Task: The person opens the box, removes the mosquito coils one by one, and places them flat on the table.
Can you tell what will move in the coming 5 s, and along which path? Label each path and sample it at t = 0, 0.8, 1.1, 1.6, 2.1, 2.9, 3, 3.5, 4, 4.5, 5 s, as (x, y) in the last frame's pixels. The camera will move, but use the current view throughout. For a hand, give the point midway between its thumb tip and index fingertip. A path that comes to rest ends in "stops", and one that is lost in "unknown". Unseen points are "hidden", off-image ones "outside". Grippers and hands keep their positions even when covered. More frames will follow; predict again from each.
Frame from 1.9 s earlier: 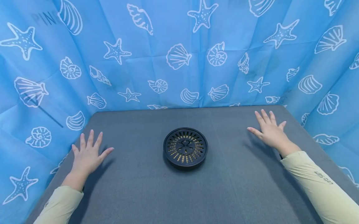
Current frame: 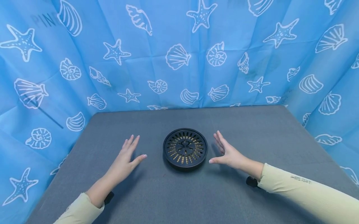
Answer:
left hand: (146, 145) (175, 145) (182, 143) (186, 140) stops
right hand: (217, 144) (207, 151) stops

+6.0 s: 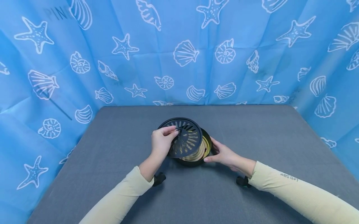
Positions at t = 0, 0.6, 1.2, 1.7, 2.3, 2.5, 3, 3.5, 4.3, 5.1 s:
black round slotted lid: (180, 138) (160, 139) (145, 142) (137, 142) (133, 143) stops
left hand: (181, 129) (160, 131) (145, 134) (137, 134) (133, 136) (133, 136) (129, 131) (144, 130) (172, 138) (173, 139)

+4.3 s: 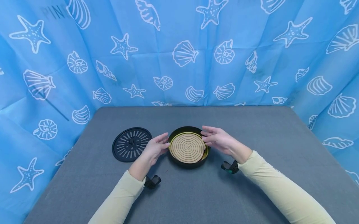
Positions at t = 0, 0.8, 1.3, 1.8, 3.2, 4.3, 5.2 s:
tan spiral mosquito coil: (187, 147) (187, 147) (187, 146) (185, 145) (201, 127) (216, 118) (215, 120)
right hand: (206, 133) (202, 130) (198, 133) (196, 134) (214, 122) (229, 117) (228, 120)

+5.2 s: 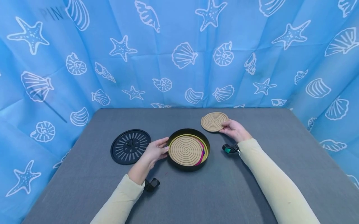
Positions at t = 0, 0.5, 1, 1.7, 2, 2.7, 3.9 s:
right hand: (227, 122) (232, 121) (239, 122) (238, 123) (229, 125) (208, 131) (207, 132)

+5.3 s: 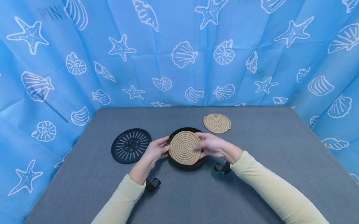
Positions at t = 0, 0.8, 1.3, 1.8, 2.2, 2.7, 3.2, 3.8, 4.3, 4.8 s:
tan spiral mosquito coil: (186, 148) (196, 137) (207, 126) (222, 118) (235, 115) (245, 117) (249, 116) (250, 119) stops
right hand: (194, 142) (208, 133) (220, 121) (235, 113) (249, 111) (258, 115) (263, 115) (262, 119) (263, 120) (267, 119)

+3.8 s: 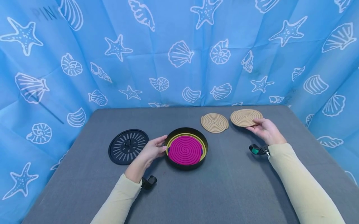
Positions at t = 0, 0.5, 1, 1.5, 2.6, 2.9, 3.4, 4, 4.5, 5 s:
right hand: (259, 118) (259, 119) (263, 118) (274, 119) (274, 122) (267, 122) (250, 126) (235, 130) (219, 133) (208, 131)

